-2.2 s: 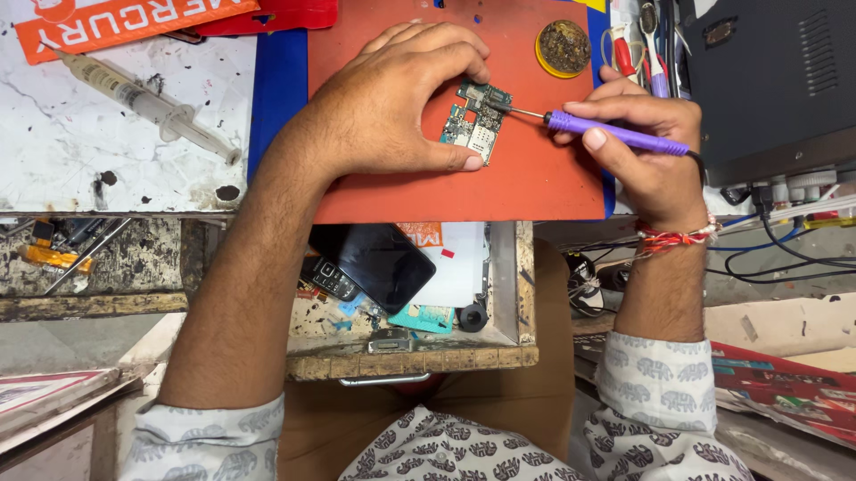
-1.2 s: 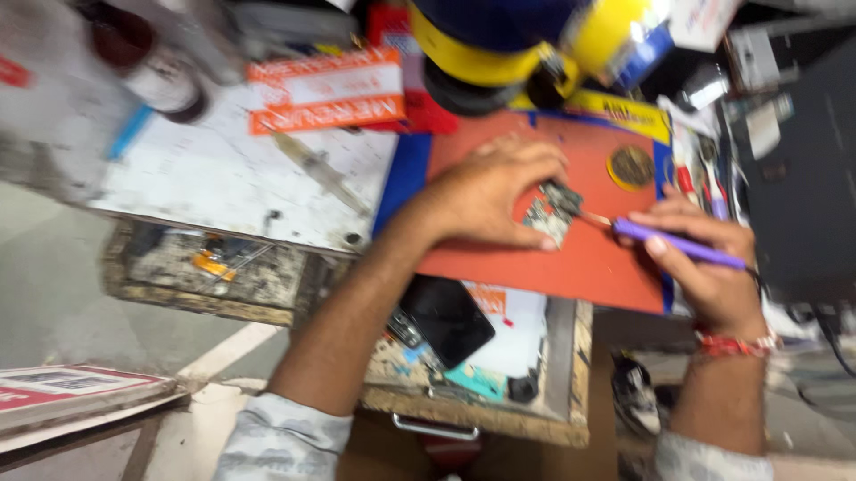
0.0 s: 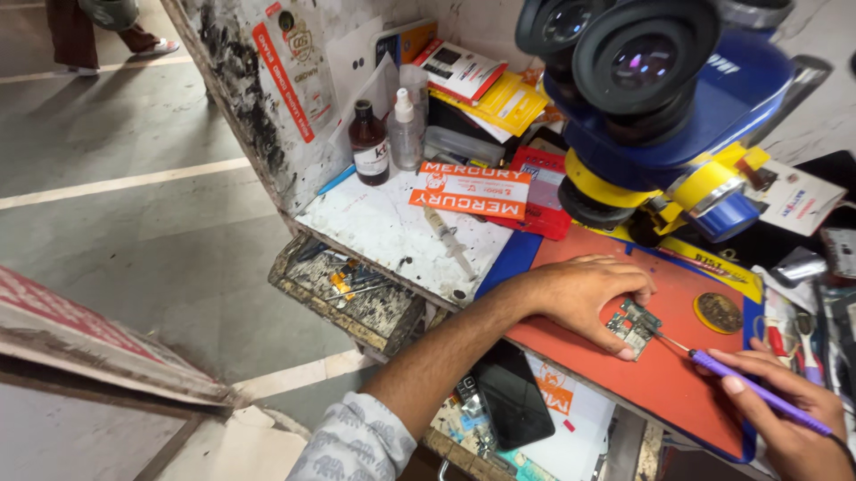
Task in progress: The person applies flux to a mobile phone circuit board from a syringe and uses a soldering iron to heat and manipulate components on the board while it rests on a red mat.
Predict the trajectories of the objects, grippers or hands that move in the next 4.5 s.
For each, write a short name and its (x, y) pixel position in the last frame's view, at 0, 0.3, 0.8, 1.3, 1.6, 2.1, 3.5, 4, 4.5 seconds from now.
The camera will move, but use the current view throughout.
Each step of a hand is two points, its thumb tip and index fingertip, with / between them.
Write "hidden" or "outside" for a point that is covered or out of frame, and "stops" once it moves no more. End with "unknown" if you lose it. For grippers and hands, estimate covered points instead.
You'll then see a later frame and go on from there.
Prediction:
purple soldering iron: (742, 379) (748, 375) (753, 357) (763, 356) (753, 358) (745, 349) (782, 360) hidden hidden
phone circuit board: (633, 327) (636, 324) (645, 316) (651, 316) (641, 316) (639, 324) (643, 313) (634, 324) (647, 329)
left hand: (622, 358)/(638, 301) (627, 355)/(644, 296) (632, 344)/(646, 291) (640, 344)/(654, 292) (633, 346)/(650, 287) (634, 358)/(644, 302) (640, 349)/(654, 283) (630, 357)/(635, 301) (645, 362)/(664, 297)
right hand: (725, 377)/(717, 352) (720, 371)/(714, 348) (733, 358)/(728, 341) (744, 351)/(729, 342) (735, 351)/(726, 340) (746, 354)/(740, 343) (747, 360)/(745, 347) unknown

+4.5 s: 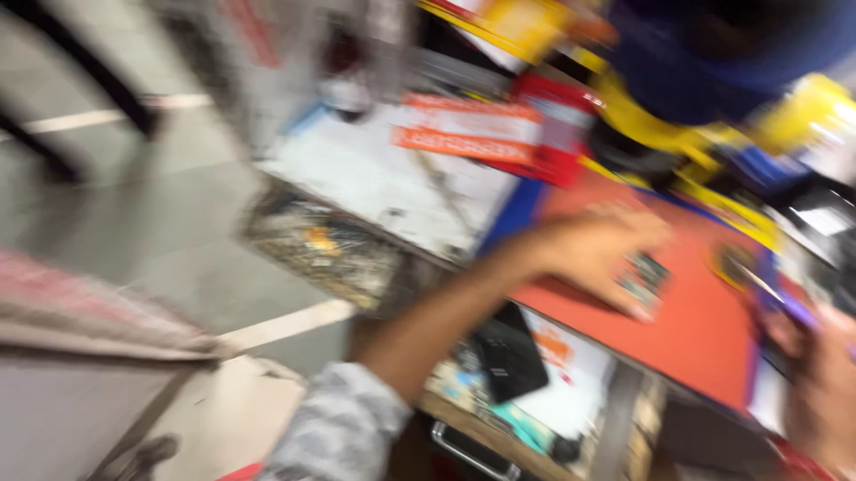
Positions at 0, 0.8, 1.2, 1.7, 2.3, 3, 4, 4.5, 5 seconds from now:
purple soldering iron: hidden (841, 314) (828, 314) (788, 337) (774, 341) (770, 342) (796, 359) (779, 357) (774, 356)
phone circuit board: (642, 283) (657, 286) (656, 287) (653, 287) (651, 286) (650, 288) (648, 295) (657, 292) (662, 290)
left hand: (637, 319)/(663, 248) (647, 318)/(680, 247) (649, 320)/(677, 250) (639, 316)/(668, 252) (636, 315)/(663, 256) (633, 316)/(665, 255) (635, 326)/(660, 259) (642, 325)/(668, 258) (642, 324)/(678, 263)

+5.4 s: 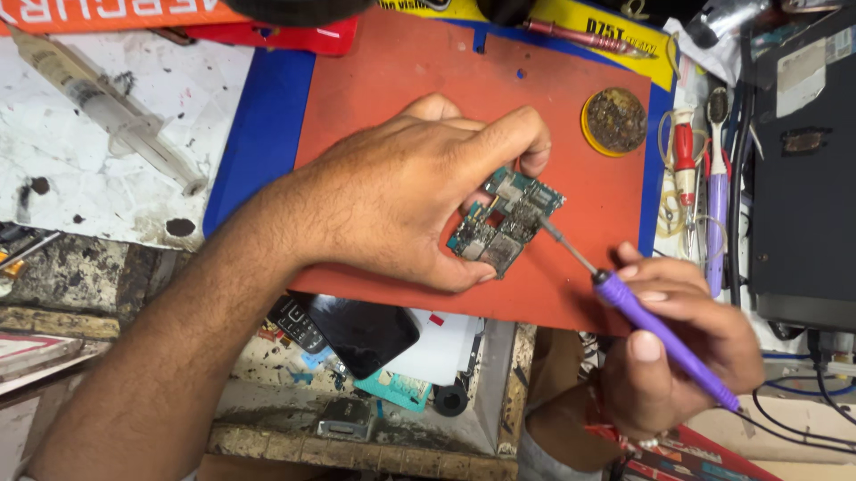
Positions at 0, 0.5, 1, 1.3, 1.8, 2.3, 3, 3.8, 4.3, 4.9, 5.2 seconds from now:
purple soldering iron: (639, 315) (653, 314) (663, 316) (667, 321) (676, 306) (683, 264) (660, 283) (662, 271) (685, 262) (659, 262) (664, 256)
phone circuit board: (504, 222) (508, 223) (517, 223) (509, 230) (509, 230) (489, 241) (482, 254) (460, 262) (469, 255) (455, 250) (463, 250)
left hand: (479, 280)/(524, 171) (483, 278)/(525, 170) (500, 280)/(528, 165) (512, 114)/(435, 118) (470, 210)/(494, 160) (445, 289)/(486, 187) (437, 300)/(478, 205) (446, 251)/(445, 204) (447, 241)/(452, 196) (456, 228)/(443, 195) (430, 299)/(443, 206)
right hand: (651, 334)/(651, 300) (654, 329)/(656, 291) (668, 340)/(664, 300) (675, 339)/(665, 302) (687, 320)/(672, 284) (700, 283)/(680, 241) (667, 300)/(646, 268) (673, 288)/(653, 247) (700, 275)/(678, 228) (674, 273)/(651, 231) (674, 272)/(649, 233)

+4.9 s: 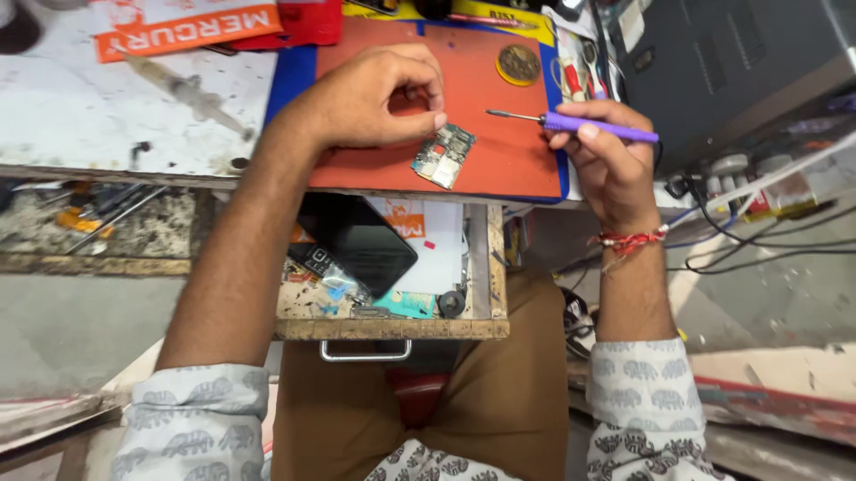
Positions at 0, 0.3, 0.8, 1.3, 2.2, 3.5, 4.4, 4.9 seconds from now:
purple soldering iron: (576, 124) (579, 121) (580, 125) (568, 132) (552, 144) (546, 149) stops
left hand: (440, 126)/(428, 110) (434, 173)/(429, 112) (439, 196)/(433, 121) (439, 183)/(423, 140) (446, 188)/(428, 125) stops
right hand: (586, 126)/(566, 108) (587, 127)/(566, 110) (585, 135)/(565, 115) (570, 137)/(551, 124) (548, 149)/(537, 134) (541, 160)/(532, 141) stops

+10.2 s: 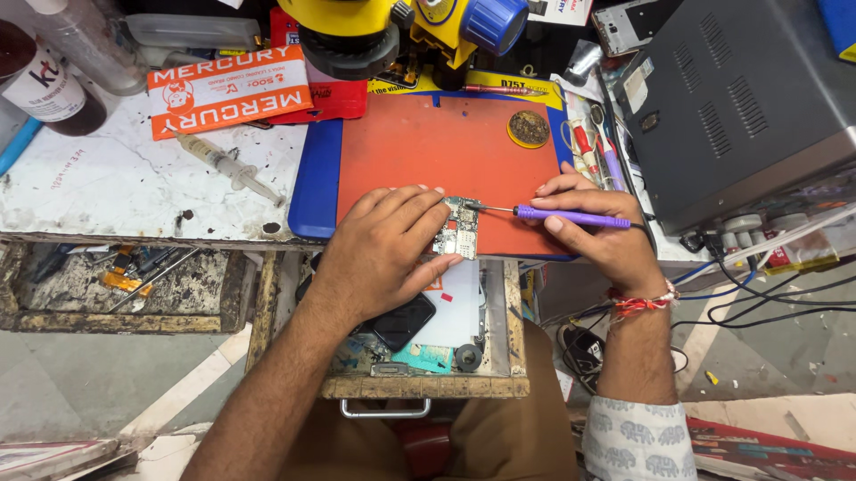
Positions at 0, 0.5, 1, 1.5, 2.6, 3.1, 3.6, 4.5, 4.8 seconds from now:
left hand: (456, 259)/(443, 206) (455, 260)/(442, 208) (453, 260)/(440, 212) (453, 260)/(439, 213) (453, 260)/(439, 213) (454, 260)/(440, 213) (454, 261)/(440, 213) (463, 275)/(437, 204) (451, 281)/(438, 197)

